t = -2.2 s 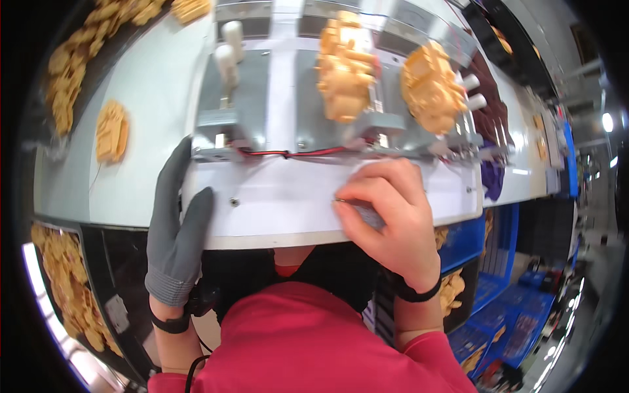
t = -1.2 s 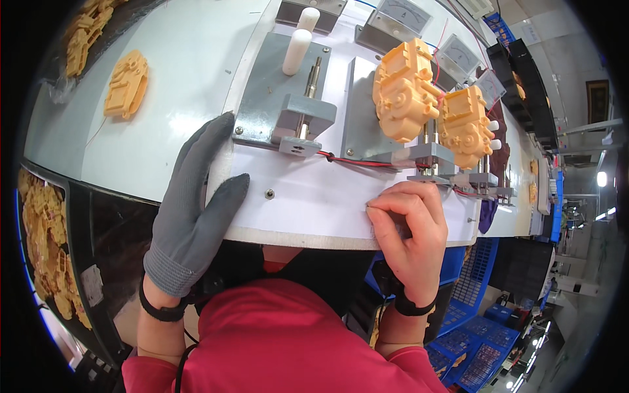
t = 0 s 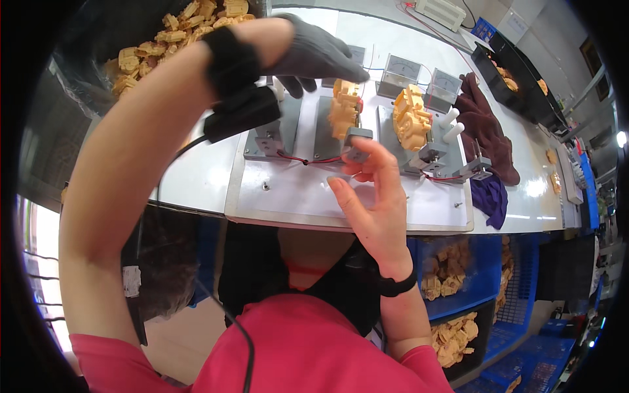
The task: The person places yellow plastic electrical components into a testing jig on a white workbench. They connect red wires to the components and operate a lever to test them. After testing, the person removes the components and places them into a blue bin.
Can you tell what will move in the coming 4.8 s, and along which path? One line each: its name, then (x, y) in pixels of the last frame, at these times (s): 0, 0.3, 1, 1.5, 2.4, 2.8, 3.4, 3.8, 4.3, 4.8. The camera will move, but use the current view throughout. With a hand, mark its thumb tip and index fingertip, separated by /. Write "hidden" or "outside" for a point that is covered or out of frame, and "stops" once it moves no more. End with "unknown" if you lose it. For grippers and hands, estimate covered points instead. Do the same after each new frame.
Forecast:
yellow plastic component: (344, 108) (335, 105) (367, 45) (430, 268) hidden hidden hidden hidden hidden hidden
left hand: (360, 88)/(340, 74) (349, 86)/(335, 79) (366, 28)/(380, 12) (298, 212)/(321, 196) (212, 168)/(213, 147) (211, 167)/(215, 147) (205, 163)/(208, 143) (208, 166)/(212, 145) (211, 167)/(216, 149) (221, 175)/(222, 151)
right hand: (330, 187)/(352, 148) (324, 190)/(341, 160) (322, 197)/(370, 145) (427, 270)/(427, 263) (395, 203)/(401, 200) (395, 200)/(400, 196) (391, 202)/(398, 200) (391, 200)/(397, 199) (393, 202)/(400, 203) (397, 205)/(403, 200)

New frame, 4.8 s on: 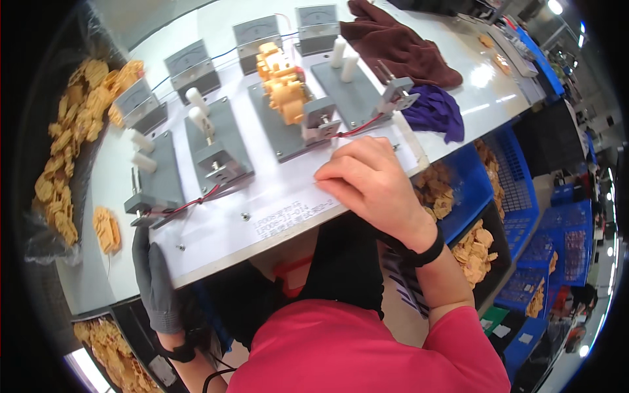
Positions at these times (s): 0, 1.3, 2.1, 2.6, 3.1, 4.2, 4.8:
yellow plastic component: (281, 84) (281, 84) (281, 84) (92, 73) hidden hidden hidden
yellow plastic component: (106, 230) (106, 230) (106, 230) (106, 230) (106, 230) (87, 192) (116, 160)
left hand: (152, 250)/(143, 224) (154, 247)/(148, 223) (240, 97)/(289, 43) (85, 128)/(88, 61) (95, 302)/(78, 290) (64, 181)/(74, 165) (111, 170)/(112, 139)
right hand: (325, 185)/(327, 177) (330, 179)/(329, 170) (317, 152)/(324, 124) (338, 147)/(342, 121) (350, 136)/(353, 102) (180, 234)/(171, 180) (170, 253)/(158, 201)

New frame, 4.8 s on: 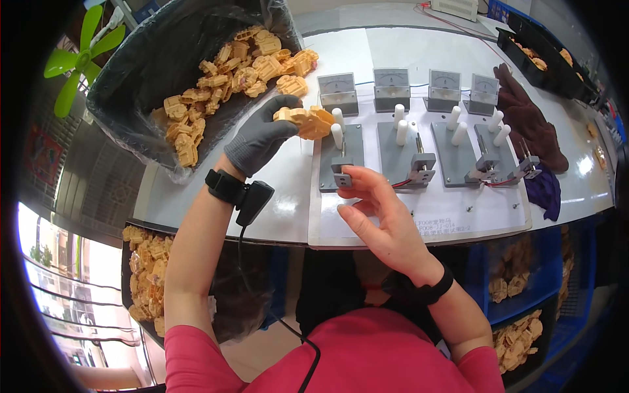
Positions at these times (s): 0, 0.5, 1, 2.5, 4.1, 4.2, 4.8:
yellow plastic component: (306, 122) (306, 108) (329, 125) (337, 135) stops
yellow plastic component: (292, 86) (292, 86) (292, 86) (269, 119) (348, 75) (350, 75) (379, 99)
left hand: (295, 128)/(300, 104) (297, 128)/(301, 103) (310, 138)/(346, 117) (273, 141)/(268, 113) (328, 43)/(351, 72) (329, 43)/(351, 72) (396, 73)/(372, 74)
right hand: (341, 213)/(345, 171) (339, 218)/(338, 189) (336, 224)/(337, 192) (352, 228)/(351, 217) (412, 213)/(417, 188) stops

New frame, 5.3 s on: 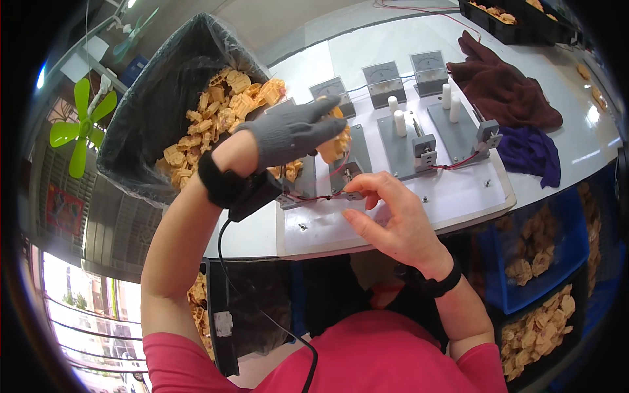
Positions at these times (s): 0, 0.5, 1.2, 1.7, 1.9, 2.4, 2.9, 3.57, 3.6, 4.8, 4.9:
yellow plastic component: hidden hidden hidden (187, 192) (187, 192) (187, 192) (205, 178) (245, 153) (245, 152) (345, 200) (340, 202)
yellow plastic component: hidden hidden hidden hidden hidden (183, 179) (196, 168) (262, 153) stops
left hand: (339, 135)/(344, 111) (239, 160)/(234, 128) (308, 223)/(293, 196) (311, 213)/(298, 188) (308, 217)/(295, 191) (229, 184)/(221, 175) (218, 187)/(195, 180) (254, 163)/(243, 154) (254, 160)/(244, 153) (337, 221)/(343, 181) (331, 218)/(343, 176)
right hand: (350, 218)/(351, 189) (366, 199)/(368, 186) (403, 215)/(403, 205) (435, 183)/(442, 172) (427, 182)/(437, 169) (457, 180)/(456, 174) (457, 187)/(456, 180) (440, 190)/(440, 182) (439, 189)/(439, 182) (364, 242)/(372, 191) (363, 248)/(369, 197)

